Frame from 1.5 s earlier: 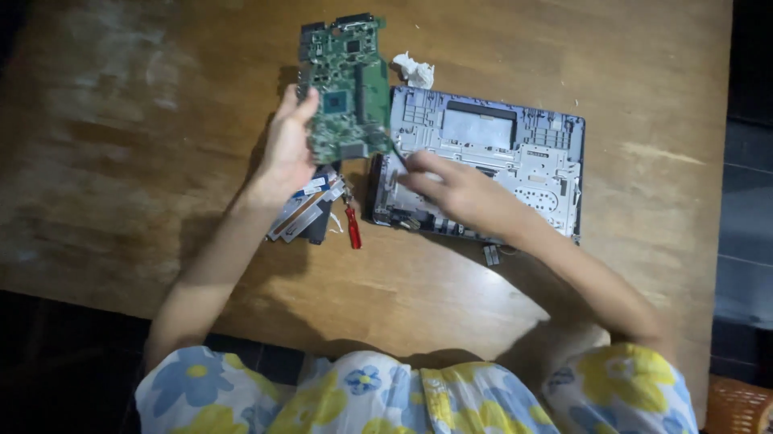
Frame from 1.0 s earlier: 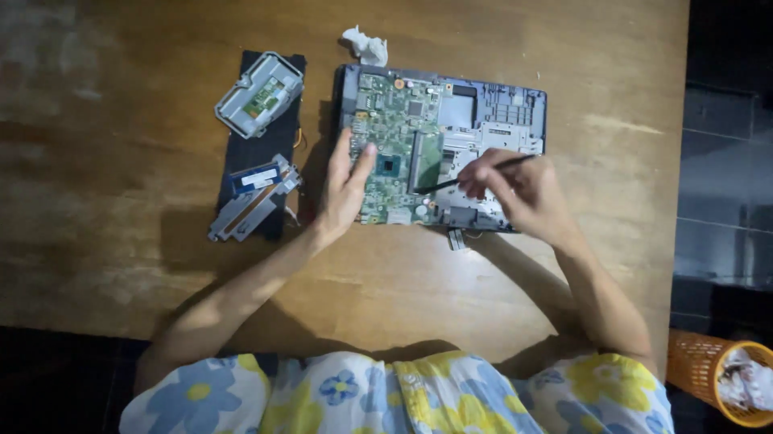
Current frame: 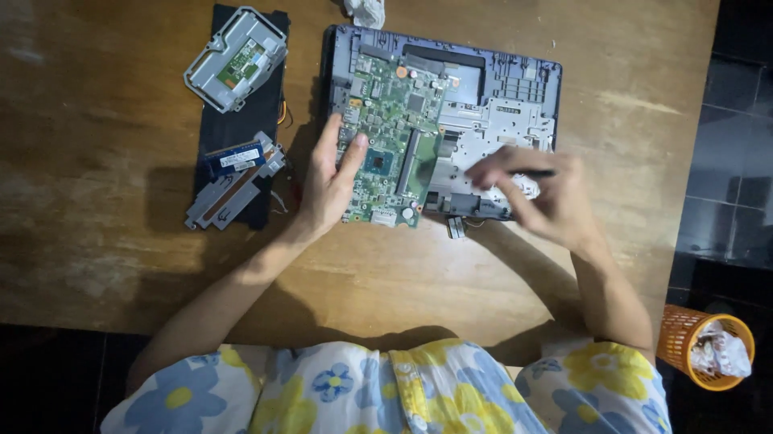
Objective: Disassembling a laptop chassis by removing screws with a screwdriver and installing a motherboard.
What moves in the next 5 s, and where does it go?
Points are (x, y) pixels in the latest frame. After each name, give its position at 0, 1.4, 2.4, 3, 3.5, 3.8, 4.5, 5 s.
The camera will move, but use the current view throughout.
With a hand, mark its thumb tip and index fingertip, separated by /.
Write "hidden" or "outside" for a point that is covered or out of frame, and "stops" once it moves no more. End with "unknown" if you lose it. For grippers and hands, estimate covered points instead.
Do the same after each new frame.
thin black brush: (502, 174) (472, 207) (487, 177) (467, 182) (488, 147) (488, 144) (499, 138) (520, 112)
right hand: (481, 173)/(472, 181) (464, 206)/(458, 212) (478, 183)/(473, 188) (447, 185)/(441, 189) (478, 144)/(474, 148) (482, 143)/(476, 150) (487, 134)/(482, 144) (514, 110)/(503, 109)

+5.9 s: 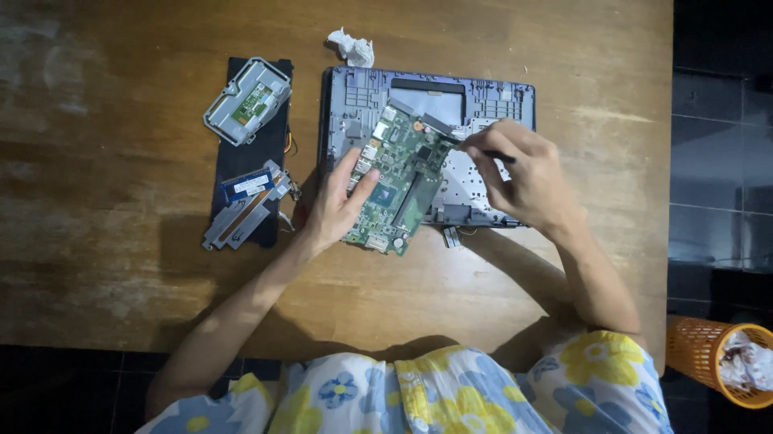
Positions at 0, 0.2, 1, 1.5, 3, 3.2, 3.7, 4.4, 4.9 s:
thin black brush: (475, 147) (474, 151) (479, 137) (462, 138) (476, 141) (480, 148) (481, 149) (485, 137) (484, 132)
left hand: (378, 174)/(361, 151) (381, 174)/(366, 151) (378, 178)/(374, 156) (379, 177)/(374, 159) (377, 178)/(371, 161) (377, 179)/(375, 163) (393, 134)/(398, 119) (393, 159)/(404, 129) (394, 158)/(403, 129)
right hand: (467, 146)/(461, 152) (468, 151)/(464, 156) (470, 134)/(462, 140) (449, 133)/(446, 144) (463, 136)/(466, 151) (464, 147)/(468, 158) (471, 151)/(470, 161) (474, 137)/(469, 146) (473, 130)/(468, 138)

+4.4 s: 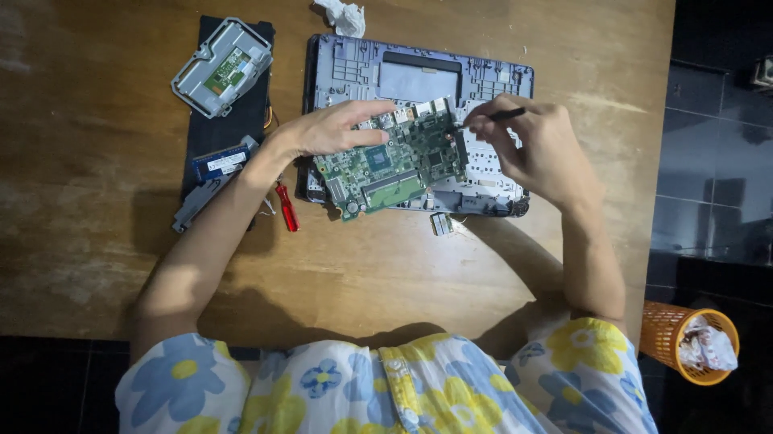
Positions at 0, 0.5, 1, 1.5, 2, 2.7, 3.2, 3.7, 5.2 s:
thin black brush: (487, 119) (487, 114) (485, 118) (470, 122) (466, 123) (463, 130) (455, 137) (456, 147) (459, 135)
right hand: (475, 119)/(469, 128) (475, 111)/(469, 120) (472, 113)/(465, 120) (457, 117)/(452, 124) (455, 122)/(452, 128) (454, 134)/(449, 139) (444, 140)/(438, 144) (443, 146)/(437, 152) (445, 138)/(439, 142)

